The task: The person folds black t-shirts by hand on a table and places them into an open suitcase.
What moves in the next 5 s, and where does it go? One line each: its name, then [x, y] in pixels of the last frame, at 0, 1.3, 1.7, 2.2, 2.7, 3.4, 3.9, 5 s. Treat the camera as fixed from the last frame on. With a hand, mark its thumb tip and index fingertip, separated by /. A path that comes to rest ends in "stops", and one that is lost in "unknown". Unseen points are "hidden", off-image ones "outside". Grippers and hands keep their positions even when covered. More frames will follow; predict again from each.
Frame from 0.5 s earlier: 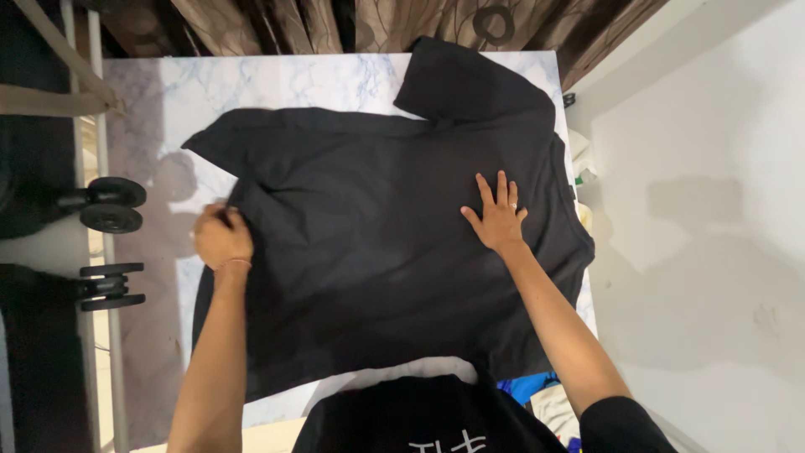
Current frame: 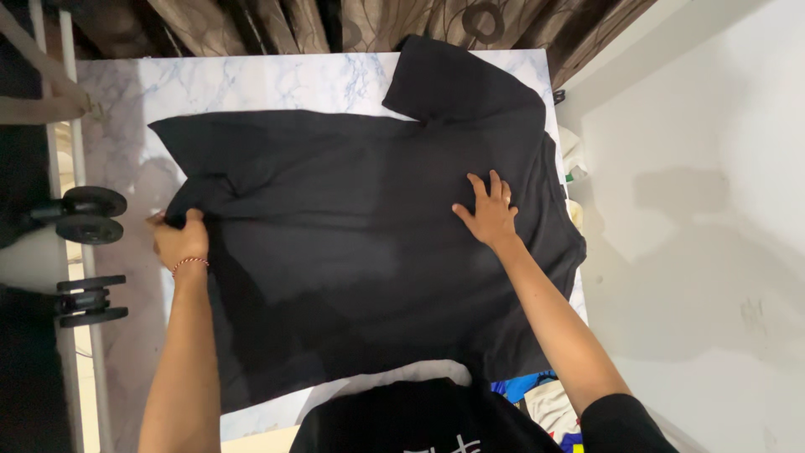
black t-shirt: [377, 239] [346, 221] [357, 200] [365, 189] [370, 185] [376, 183] [372, 183] [380, 183]
left hand: [192, 212]/[163, 212] [409, 191]/[396, 145] [450, 238]/[431, 191] [443, 203]/[424, 158] [454, 216]/[431, 170] [451, 270]/[433, 225] [451, 289]/[443, 242] [492, 286]/[490, 279]
right hand: [455, 206]/[472, 174] [454, 155]/[469, 125] [484, 227]/[506, 191] [476, 192]/[496, 156] [497, 191]/[520, 156] [511, 244]/[532, 212] [525, 272]/[539, 241] [558, 290]/[554, 283]

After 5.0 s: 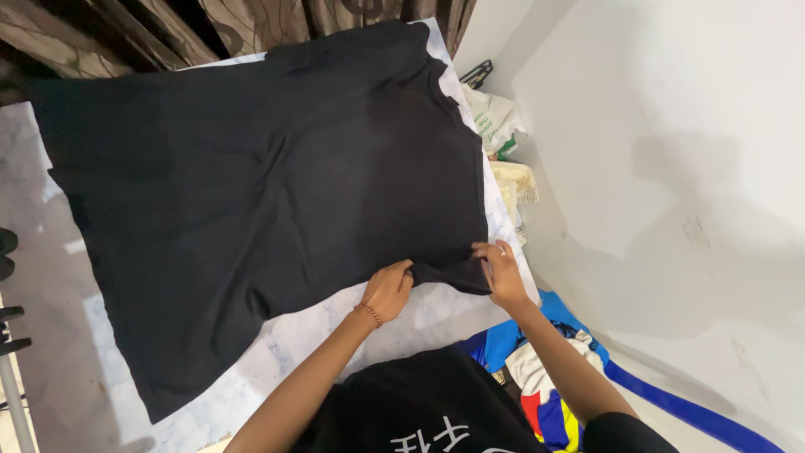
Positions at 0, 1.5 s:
black t-shirt: [274, 189] [267, 167]
left hand: [410, 270]/[411, 264] [352, 177]/[333, 180]
right hand: [483, 261]/[477, 255] [447, 137]/[458, 134]

